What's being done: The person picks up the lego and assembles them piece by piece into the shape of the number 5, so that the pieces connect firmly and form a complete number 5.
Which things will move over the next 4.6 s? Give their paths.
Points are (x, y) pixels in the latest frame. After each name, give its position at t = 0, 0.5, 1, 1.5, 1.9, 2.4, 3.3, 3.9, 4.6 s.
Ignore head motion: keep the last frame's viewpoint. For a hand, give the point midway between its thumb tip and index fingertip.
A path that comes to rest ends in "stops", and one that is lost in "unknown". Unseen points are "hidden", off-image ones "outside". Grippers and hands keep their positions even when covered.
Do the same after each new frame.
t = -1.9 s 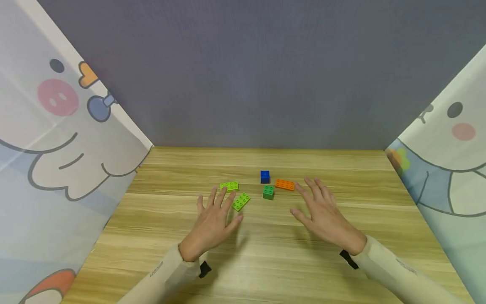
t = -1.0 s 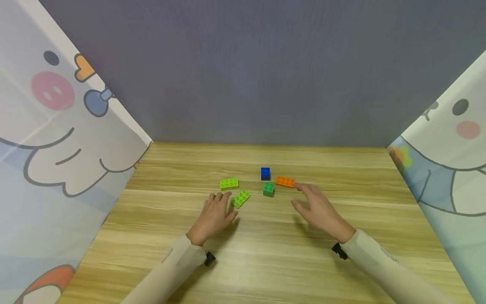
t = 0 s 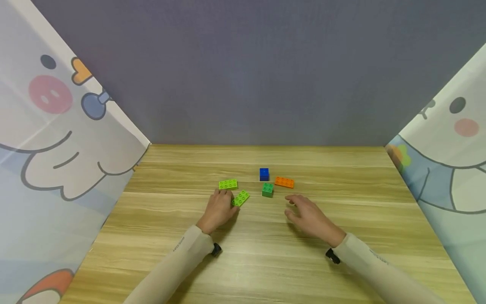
lime green flat lego plate: (241, 198) (243, 202) (249, 209) (251, 210) (252, 211) (254, 215) (262, 218) stops
left hand: (234, 208) (237, 209) (242, 213) (244, 216) (245, 217) (247, 220) (254, 222) (254, 220) (256, 199)
right hand: (287, 208) (281, 213) (274, 218) (264, 214) (262, 216) (260, 219) (269, 222) (269, 219) (273, 201)

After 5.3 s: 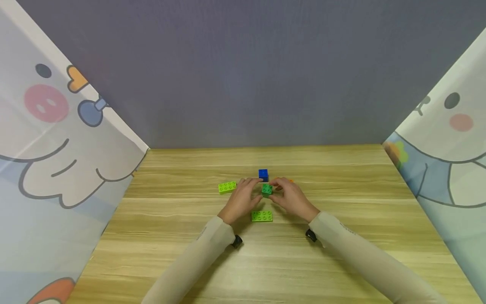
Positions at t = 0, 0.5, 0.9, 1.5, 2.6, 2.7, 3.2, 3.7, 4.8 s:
dark green square lego brick: (267, 190) (267, 190) (268, 190) (265, 191) (262, 195) (263, 196) (263, 197) (263, 199) (264, 204)
left hand: (263, 190) (267, 191) (269, 190) (265, 191) (263, 196) (263, 197) (263, 199) (263, 201) (264, 208)
right hand: (269, 194) (271, 194) (274, 202) (272, 207) (270, 194) (269, 195) (265, 199) (265, 203) (267, 208)

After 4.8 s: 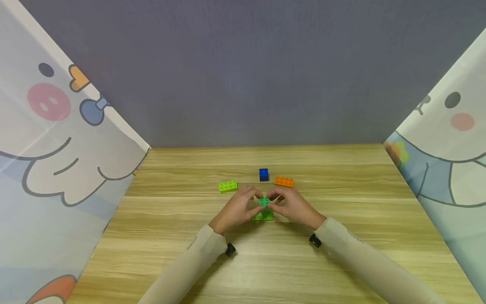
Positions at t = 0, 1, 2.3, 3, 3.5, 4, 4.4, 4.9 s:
lime green flat lego plate: (263, 216) (263, 216) (263, 216) (263, 216) (262, 207) (261, 203) stops
dark green square lego brick: (264, 203) (267, 210) (267, 211) (267, 210) (265, 202) (264, 195) stops
left hand: (264, 207) (266, 214) (266, 216) (266, 215) (265, 207) (264, 197) (264, 197) (263, 192)
right hand: (267, 207) (269, 214) (270, 216) (270, 215) (268, 207) (266, 196) stops

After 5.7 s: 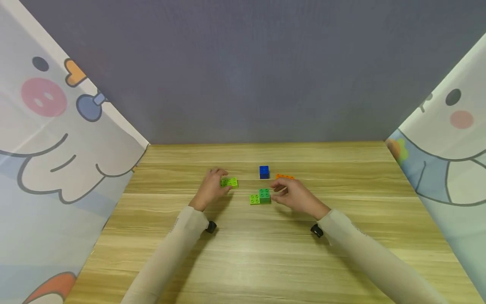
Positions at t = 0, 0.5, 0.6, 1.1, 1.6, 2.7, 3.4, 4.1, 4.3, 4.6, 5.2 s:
lime green flat lego plate: (229, 182) (229, 184) (229, 184) (237, 181) (250, 183) (257, 191) stops
left hand: (228, 183) (225, 187) (225, 186) (233, 184) (247, 187) (255, 195) (256, 196) (257, 194) stops
right hand: (271, 195) (271, 195) (271, 195) (270, 194) (264, 187) (264, 195) stops

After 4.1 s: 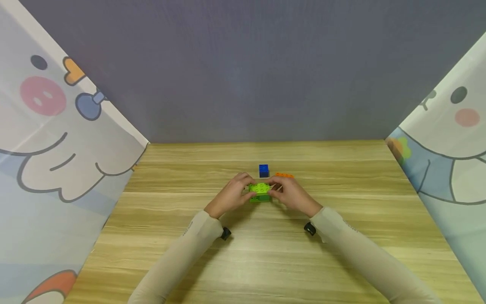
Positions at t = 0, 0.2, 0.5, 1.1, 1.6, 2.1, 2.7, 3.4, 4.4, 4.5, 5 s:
left hand: (257, 193) (257, 193) (257, 193) (257, 192) (257, 192) (256, 193) (257, 193) (257, 194) (256, 178) (256, 176) (259, 171)

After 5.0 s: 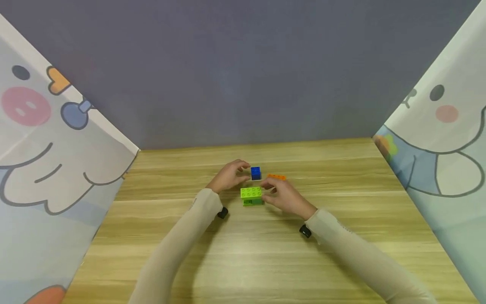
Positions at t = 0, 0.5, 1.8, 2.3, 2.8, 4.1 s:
blue square lego brick: (256, 173) (256, 172) (242, 171) (238, 179) (237, 185) (244, 188)
left hand: (250, 174) (254, 172) (240, 170) (236, 179) (234, 186) (243, 190)

